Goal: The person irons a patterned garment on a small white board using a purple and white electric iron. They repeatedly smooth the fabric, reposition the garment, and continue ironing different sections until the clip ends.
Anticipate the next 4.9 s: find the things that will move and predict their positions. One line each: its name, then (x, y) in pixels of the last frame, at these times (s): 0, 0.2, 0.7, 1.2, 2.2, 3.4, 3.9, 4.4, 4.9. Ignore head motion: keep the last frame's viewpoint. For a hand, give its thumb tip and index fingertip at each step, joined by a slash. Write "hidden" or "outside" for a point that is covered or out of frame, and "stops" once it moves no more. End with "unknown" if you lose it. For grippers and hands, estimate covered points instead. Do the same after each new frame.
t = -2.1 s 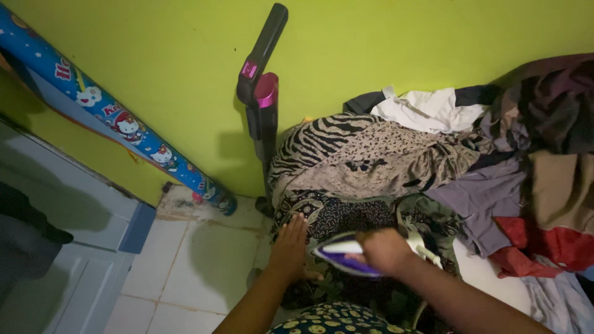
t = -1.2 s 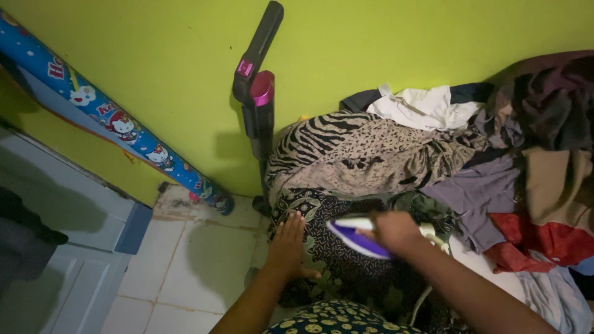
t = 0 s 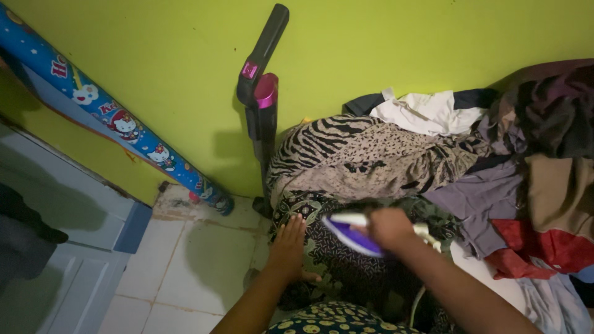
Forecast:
purple and white electric iron: (368, 235) (358, 256) (356, 252) (354, 255) (365, 247) (361, 256) (353, 253) (352, 253) (366, 255)
right hand: (353, 233)/(373, 231) (344, 260)/(363, 247) (342, 256)/(357, 241) (342, 263)/(356, 248) (351, 247)/(369, 238) (351, 265)/(371, 257) (341, 261)/(355, 243) (339, 260)/(356, 245) (356, 258)/(372, 246)

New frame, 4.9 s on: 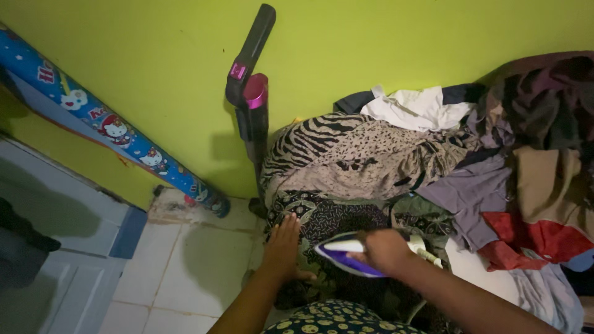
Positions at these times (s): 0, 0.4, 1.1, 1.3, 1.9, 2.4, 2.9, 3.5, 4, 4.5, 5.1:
purple and white electric iron: (361, 254) (370, 258) (384, 253) (385, 249) (464, 267) (593, 311) (551, 294) (549, 298) (548, 295) (549, 294) (540, 286)
black and green patterned garment: (349, 225) (349, 225) (349, 225) (349, 225) (349, 225) (349, 225) (349, 225) (349, 225) (349, 225) (349, 225) (466, 285)
left hand: (313, 280)/(296, 219) (316, 278)/(298, 219) (315, 277)/(297, 217) (314, 277)/(298, 218) (325, 262)/(306, 217) (341, 262)/(334, 229) (340, 263)/(336, 229) (342, 264)/(337, 230) (338, 263)/(333, 231) (338, 265)/(335, 230) (331, 255)/(327, 250)
right hand: (351, 257)/(367, 245) (374, 247)/(376, 253) (391, 234)/(385, 241) (390, 225)/(384, 233) (460, 302)/(461, 280) outside/(587, 318) (563, 304)/(553, 295) (563, 308)/(551, 301) (564, 311)/(555, 301) (559, 309)/(551, 303) (506, 326)/(502, 327)

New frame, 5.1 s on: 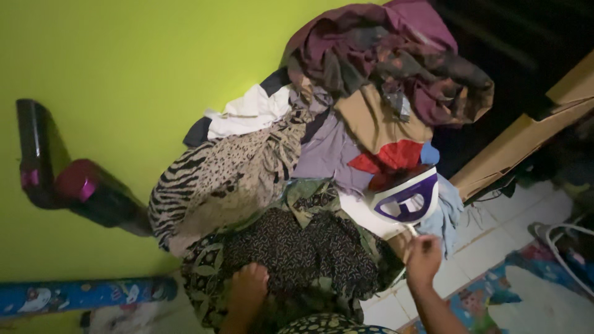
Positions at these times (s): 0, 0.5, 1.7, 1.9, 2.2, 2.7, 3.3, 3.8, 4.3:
black and green patterned garment: (290, 255) (311, 260) (308, 291) (310, 290) (310, 308) (324, 268) (316, 299) (329, 268) (362, 242)
left hand: (266, 279)/(262, 277) (274, 286)/(272, 286) outside outside outside (271, 322)/(256, 303) outside outside/(252, 323) (233, 293)/(243, 290)
right hand: (417, 237)/(417, 240) (367, 279)/(372, 275) (373, 268)/(372, 276) (369, 274)/(374, 285) (334, 289)/(321, 275) (340, 289)/(322, 274) (343, 311)/(324, 284) (357, 243)/(349, 232) (412, 216)/(417, 202)

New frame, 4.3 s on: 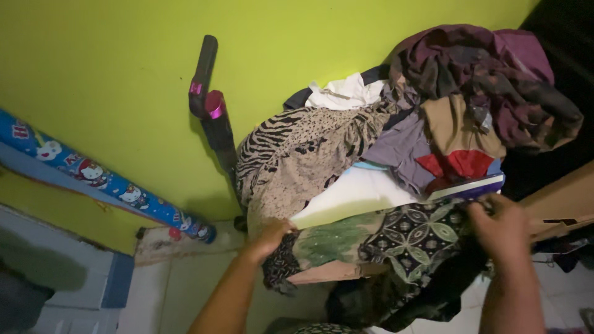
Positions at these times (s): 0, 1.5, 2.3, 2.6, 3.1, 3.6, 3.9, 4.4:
black and green patterned garment: (394, 246) (388, 206) (394, 208) (389, 208) (360, 210) (344, 211) stops
beige animal-print garment: (303, 154) (315, 151) (325, 129) (300, 135) stops
left hand: (291, 226)/(297, 229) (304, 173)/(279, 137) (314, 107)/(319, 84) (331, 205)/(316, 202) (239, 215)/(242, 218) (240, 200)/(240, 198) (233, 208)/(233, 196) (270, 226)/(270, 224)
right hand: (474, 204)/(482, 197) (396, 174)/(394, 177) (412, 176)/(410, 178) (413, 172)/(413, 173) (381, 178)/(388, 167) (354, 235)/(361, 193) (359, 230)/(372, 195) (359, 227)/(370, 193)

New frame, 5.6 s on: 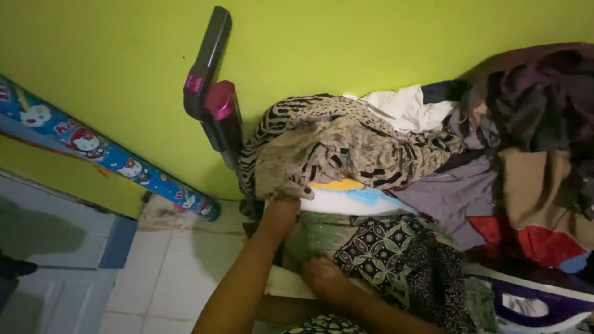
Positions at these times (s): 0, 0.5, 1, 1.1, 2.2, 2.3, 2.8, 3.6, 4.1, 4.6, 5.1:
purple and white electric iron: (529, 296) (529, 296) (529, 296) (529, 296) (529, 296) (529, 296) (529, 296) (529, 296) (529, 296) (529, 296) (547, 289)
black and green patterned garment: (381, 252) (381, 253) (380, 256) (381, 255) (353, 261) (356, 257) (364, 243) (365, 237) (373, 240) stops
left hand: (294, 212)/(294, 210) (274, 232)/(272, 225) (279, 226)/(278, 226) (279, 222)/(280, 222) (275, 210)/(276, 203) (283, 221)/(278, 209) (301, 263)/(292, 209) (295, 256)/(284, 199) (349, 254)/(339, 218) (346, 261)/(338, 216) (348, 257)/(340, 212)
right hand: (313, 285)/(308, 279) (320, 279)/(316, 272) (290, 279)/(286, 268) (292, 274)/(288, 265) (385, 268)/(413, 255) (388, 263)/(415, 248) (391, 256)/(421, 223) (390, 255)/(417, 218) (424, 254)/(428, 241) (553, 299)/outside (561, 308)/(570, 302)

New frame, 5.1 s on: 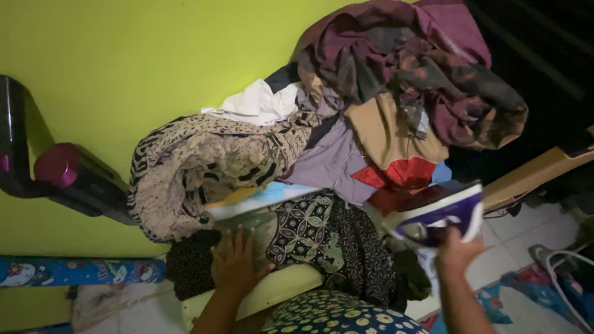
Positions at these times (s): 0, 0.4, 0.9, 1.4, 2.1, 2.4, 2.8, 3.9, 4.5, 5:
purple and white electric iron: (438, 216) (430, 208) (315, 250) (305, 236) (311, 224) (323, 233) (331, 235) (267, 271) (270, 276) (274, 268)
black and green patterned garment: (306, 237) (306, 237) (306, 237) (306, 237) (306, 237) (306, 237) (293, 253) (271, 235) stops
left hand: (274, 268)/(251, 229) (266, 250)/(249, 232) (274, 286)/(246, 233) (270, 291)/(242, 235) (269, 290)/(240, 233) (256, 268)/(240, 231) (231, 291)/(219, 267) (236, 313)/(209, 254) stops
right hand: (452, 228)/(457, 220) (455, 221)/(469, 207) (301, 245)/(316, 231) (288, 230)/(305, 221) (293, 217)/(311, 209) (305, 225)/(322, 215) (325, 229)/(329, 221) (252, 285)/(277, 267) (259, 293)/(279, 270) (259, 277)/(288, 266)

